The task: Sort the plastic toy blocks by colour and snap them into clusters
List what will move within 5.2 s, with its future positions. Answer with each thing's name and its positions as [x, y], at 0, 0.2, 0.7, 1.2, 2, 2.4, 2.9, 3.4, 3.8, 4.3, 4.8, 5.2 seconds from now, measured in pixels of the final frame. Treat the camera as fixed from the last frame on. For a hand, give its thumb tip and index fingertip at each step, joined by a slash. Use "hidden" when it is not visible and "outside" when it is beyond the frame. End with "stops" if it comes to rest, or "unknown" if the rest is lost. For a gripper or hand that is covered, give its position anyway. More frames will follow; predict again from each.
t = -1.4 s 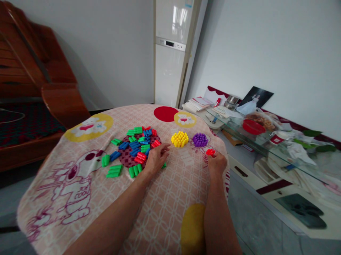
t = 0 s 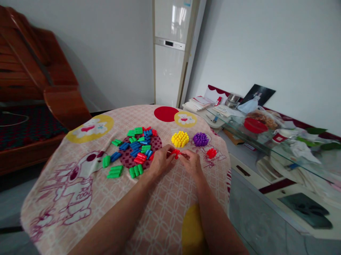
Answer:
red toy block: [176, 152] [182, 152] [209, 152] [208, 155] hidden hidden hidden hidden hidden hidden hidden hidden
red toy block: [140, 159] [140, 159] [140, 159] [140, 159] [154, 155] [176, 153] [178, 155] [218, 152] [216, 159] hidden hidden hidden
red toy block: [147, 130] [147, 130] [147, 130] [147, 130] [147, 130] [147, 130] [147, 130] [147, 130] [147, 130] [147, 130] [147, 134] [147, 137]
left hand: [176, 155]/[176, 153] [175, 154]/[176, 151] [168, 152]/[172, 149] [166, 151]/[170, 148] [152, 155]/[149, 154] [176, 157]/[171, 155] [177, 158]/[175, 158] [173, 156]/[175, 155] [172, 156]/[174, 154] [172, 156]/[174, 154] [157, 135]/[159, 131] [154, 127]/[150, 127]
right hand: [179, 156]/[178, 157] [186, 154]/[186, 156] [208, 153]/[208, 155] [209, 151]/[209, 152] [191, 153]/[191, 157] [178, 158]/[178, 161] [181, 156]/[182, 157] [220, 153]/[219, 156] [224, 156]/[221, 159] [222, 157]/[216, 159] [226, 158]/[225, 156] [225, 158]/[224, 155]

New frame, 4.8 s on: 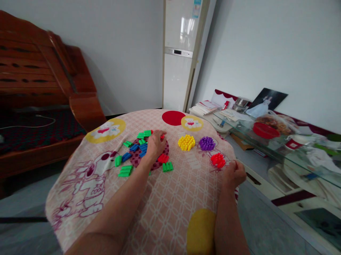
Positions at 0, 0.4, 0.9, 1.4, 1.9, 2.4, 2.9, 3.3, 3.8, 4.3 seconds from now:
red toy block: [155, 136] [155, 139] [155, 143] [182, 153] [195, 156] [220, 162] [221, 162] hidden hidden hidden
left hand: [165, 138]/[167, 134] [162, 130]/[158, 130] [154, 147]/[159, 145] [184, 159]/[188, 151] [190, 164]/[194, 153] [188, 167]/[191, 163] [188, 167]/[192, 163] [163, 144]/[166, 142] [149, 149]/[152, 147] [173, 144]/[172, 142]
right hand: [233, 163]/[232, 161] [232, 162]/[231, 160] [228, 161]/[227, 158] [197, 158]/[196, 162] [198, 158]/[197, 158] [222, 164]/[221, 164] [219, 162]/[219, 165] [221, 163]/[219, 166] [219, 162]/[217, 165] [201, 163]/[201, 166]

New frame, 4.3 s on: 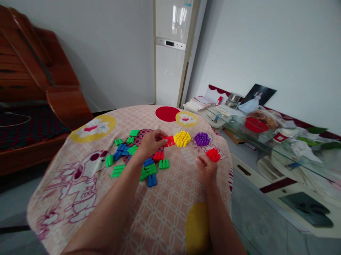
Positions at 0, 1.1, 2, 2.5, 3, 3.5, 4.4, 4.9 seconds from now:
red toy block: [170, 141] [211, 153] hidden hidden hidden hidden hidden hidden
red toy block: [159, 156] [159, 156] [160, 156] [189, 160] [223, 162] [221, 161] hidden hidden
red toy block: [145, 149] [145, 149] [145, 149] [145, 149] [145, 149] [145, 149] [145, 149] [154, 153]
left hand: [168, 141]/[167, 139] [182, 154]/[184, 152] [159, 156]/[159, 155] [188, 159]/[189, 159] [186, 158]/[189, 154] [178, 150]/[180, 148] [142, 150]/[142, 150] [154, 150]/[154, 149]
right hand: [197, 159]/[197, 162] [213, 154]/[210, 156] [204, 157]/[202, 157] [191, 160]/[189, 157] [221, 162]/[221, 159] [224, 162]/[222, 159] [225, 164]/[225, 160] [227, 165]/[226, 161]

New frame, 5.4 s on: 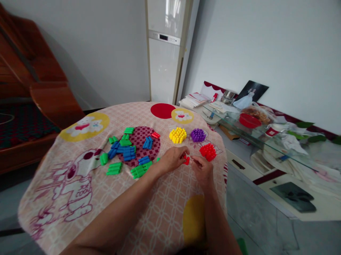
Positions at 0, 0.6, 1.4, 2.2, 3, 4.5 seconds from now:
red toy block: [186, 159] [209, 157] hidden hidden hidden hidden
red toy block: [155, 135] [155, 135] [155, 133] [193, 159] [204, 151] hidden
left hand: [185, 160]/[188, 156] [179, 153]/[183, 148] [158, 142]/[159, 136] [189, 161]/[195, 158] [183, 155]/[187, 150] [118, 136]/[120, 133]
right hand: [192, 162]/[190, 159] [209, 159]/[208, 159] [211, 159]/[209, 163] [194, 161]/[193, 157] [203, 154]/[201, 154] [163, 166]/[160, 163]

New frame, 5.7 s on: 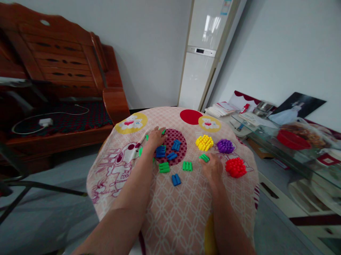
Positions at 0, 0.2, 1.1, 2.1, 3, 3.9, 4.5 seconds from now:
green toy block: [205, 158] [205, 159] [214, 158] stops
green toy block: [163, 132] [163, 131] [166, 135] [194, 145] [209, 158] stops
green toy block: hidden hidden hidden hidden hidden [163, 146] [203, 157]
left hand: [166, 136]/[165, 128] [168, 138]/[167, 136] [166, 138]/[168, 133] [194, 143]/[196, 141] [208, 163]/[210, 156] [161, 149]/[164, 145] [200, 156]/[206, 155]
right hand: [203, 158]/[205, 156] [203, 160]/[205, 157] [216, 158]/[215, 160] [222, 155]/[218, 157] [219, 155]/[213, 159] stops

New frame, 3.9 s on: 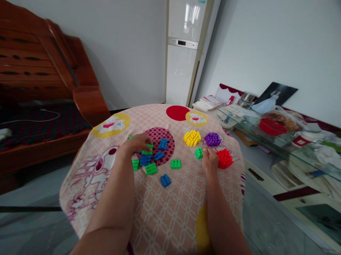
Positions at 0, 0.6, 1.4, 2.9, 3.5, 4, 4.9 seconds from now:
green toy block: [149, 147] [191, 153] [194, 154] stops
green toy block: [176, 164] [176, 164] hidden [181, 158] [190, 154] stops
left hand: [147, 150]/[150, 145] [188, 152]/[194, 151] [191, 152]/[197, 150] [178, 158]/[183, 157] [188, 160]/[192, 150] [192, 160]/[194, 152] [139, 139]/[138, 137]

